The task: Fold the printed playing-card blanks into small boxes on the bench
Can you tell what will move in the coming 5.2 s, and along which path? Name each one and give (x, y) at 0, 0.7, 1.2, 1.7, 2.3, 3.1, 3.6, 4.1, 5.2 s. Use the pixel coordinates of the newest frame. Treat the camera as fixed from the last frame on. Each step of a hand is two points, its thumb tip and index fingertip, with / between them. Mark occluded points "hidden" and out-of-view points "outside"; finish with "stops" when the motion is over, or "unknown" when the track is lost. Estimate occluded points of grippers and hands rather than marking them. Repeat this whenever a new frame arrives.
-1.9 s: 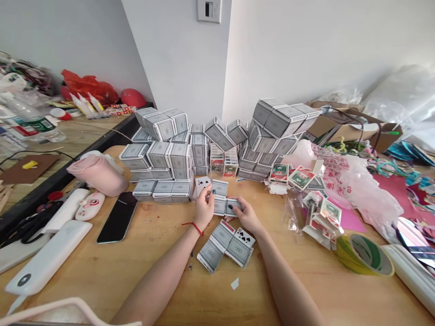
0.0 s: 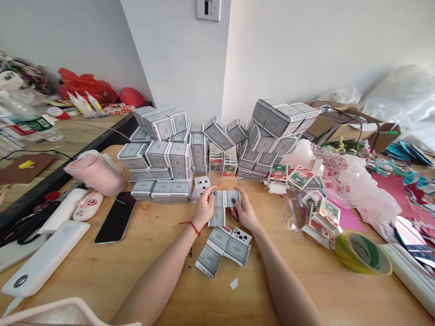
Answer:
interlocked folded playing-card blank: (222, 203) (226, 200) (229, 196) (229, 201) (233, 204) (220, 186) (224, 200) stops
black-suit playing card: (202, 186) (202, 186) (203, 185) hidden hidden (234, 193) (250, 195) (247, 195) (246, 196)
left hand: (213, 195)/(217, 187) (206, 194)/(210, 187) (212, 197)/(216, 188) (227, 208)/(233, 204) (233, 219)/(236, 198) (213, 191)/(216, 190) (217, 194)/(214, 186) stops
right hand: (234, 201)/(235, 191) (238, 198)/(241, 189) (241, 197)/(241, 196) (239, 198)/(236, 198) (243, 195)/(240, 195) (245, 193)/(238, 196) (252, 193)/(255, 189) (255, 195)/(252, 185) (244, 200)/(251, 187)

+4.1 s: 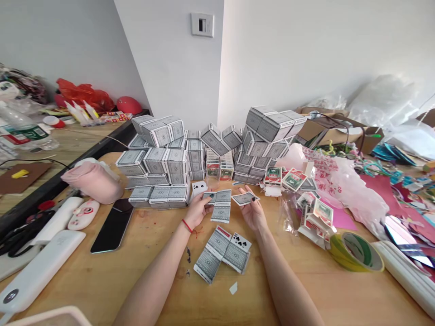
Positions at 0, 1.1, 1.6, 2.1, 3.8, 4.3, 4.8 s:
black-suit playing card: (244, 198) (243, 199) (243, 200) (240, 201) (234, 203) stops
left hand: (213, 198)/(213, 192) (213, 198)/(212, 193) (217, 202)/(213, 194) (216, 203)/(213, 196) (218, 203)/(213, 194) (220, 203)/(217, 199) (222, 207)/(223, 202)
right hand: (251, 198)/(248, 188) (241, 203)/(247, 190) (240, 201)/(241, 206) (238, 200)/(243, 210) (234, 203)/(234, 200) (237, 202)/(240, 210) (248, 203)/(241, 201)

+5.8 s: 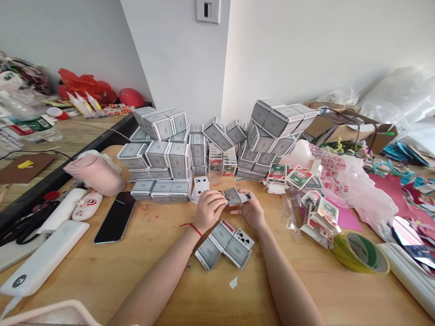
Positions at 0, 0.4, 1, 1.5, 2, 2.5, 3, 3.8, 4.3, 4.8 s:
left hand: (224, 205)/(229, 204) (219, 199)/(212, 183) (221, 201)/(221, 195) stops
right hand: (248, 199)/(243, 194) (244, 203)/(246, 189) (241, 201)/(241, 202) (242, 202)/(244, 204) (240, 202)/(244, 206) (240, 202)/(243, 206) stops

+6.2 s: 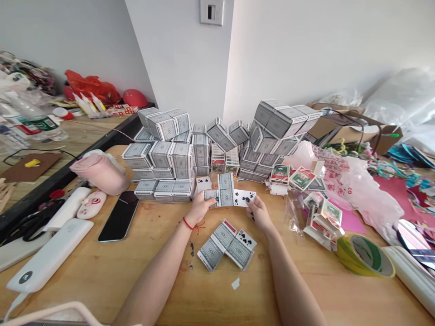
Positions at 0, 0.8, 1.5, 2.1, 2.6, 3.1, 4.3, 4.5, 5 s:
left hand: (218, 199)/(218, 191) (224, 202)/(223, 195) stops
right hand: (247, 200)/(250, 203) (241, 203)/(245, 206) (238, 202)/(240, 205) (238, 203)/(240, 206) (237, 204)/(239, 206) (235, 206)/(241, 209) (239, 200)/(233, 197) (243, 195)/(232, 195) (238, 197)/(231, 196)

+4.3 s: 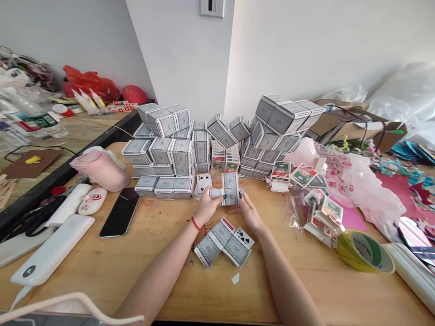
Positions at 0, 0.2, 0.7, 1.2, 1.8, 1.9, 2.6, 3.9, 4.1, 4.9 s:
interlocked folded playing-card blank: (227, 190) (227, 191) (229, 191) (229, 191) (232, 192) (232, 192) (237, 193) (237, 191) (239, 190) (232, 194)
left hand: (225, 197)/(218, 192) (225, 197)/(219, 191) (226, 197)/(220, 191) (229, 197)/(221, 191) (229, 198)/(223, 192) (229, 199)/(223, 193) (215, 191)/(218, 196) (213, 192)/(216, 187) (211, 190)/(214, 187) (220, 196)/(223, 201)
right hand: (239, 197)/(234, 194) (243, 192)/(232, 192) (239, 194)/(232, 193) (239, 194)/(235, 204) (241, 193)/(241, 209) (242, 193)/(241, 206) (248, 190)/(248, 203) (249, 189)/(248, 202) (252, 189)/(249, 202) (242, 191)/(241, 203)

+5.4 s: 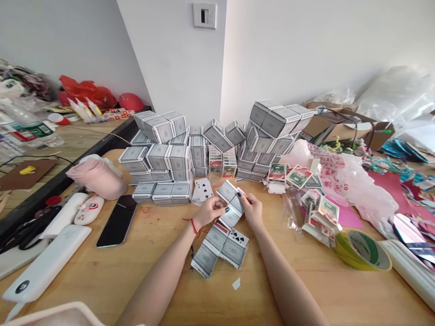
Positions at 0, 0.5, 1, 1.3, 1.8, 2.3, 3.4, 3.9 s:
interlocked folded playing-card blank: (230, 205) (234, 208) (218, 188) (211, 182) stops
four of spades playing card: hidden (248, 189) (243, 193) (237, 197) (235, 205) (234, 205) (233, 202) (229, 207)
left hand: (228, 211)/(227, 208) (228, 214)/(224, 212) (220, 200)/(220, 196) (214, 192)/(211, 193) (212, 192)/(211, 193) (215, 193)/(213, 193) stops
right hand: (241, 196)/(240, 202) (255, 195)/(261, 189) (248, 196)/(252, 190) (245, 196)/(248, 198) (240, 202)/(241, 200) (239, 201)/(239, 198) (238, 199)/(242, 200) (234, 203)/(230, 211)

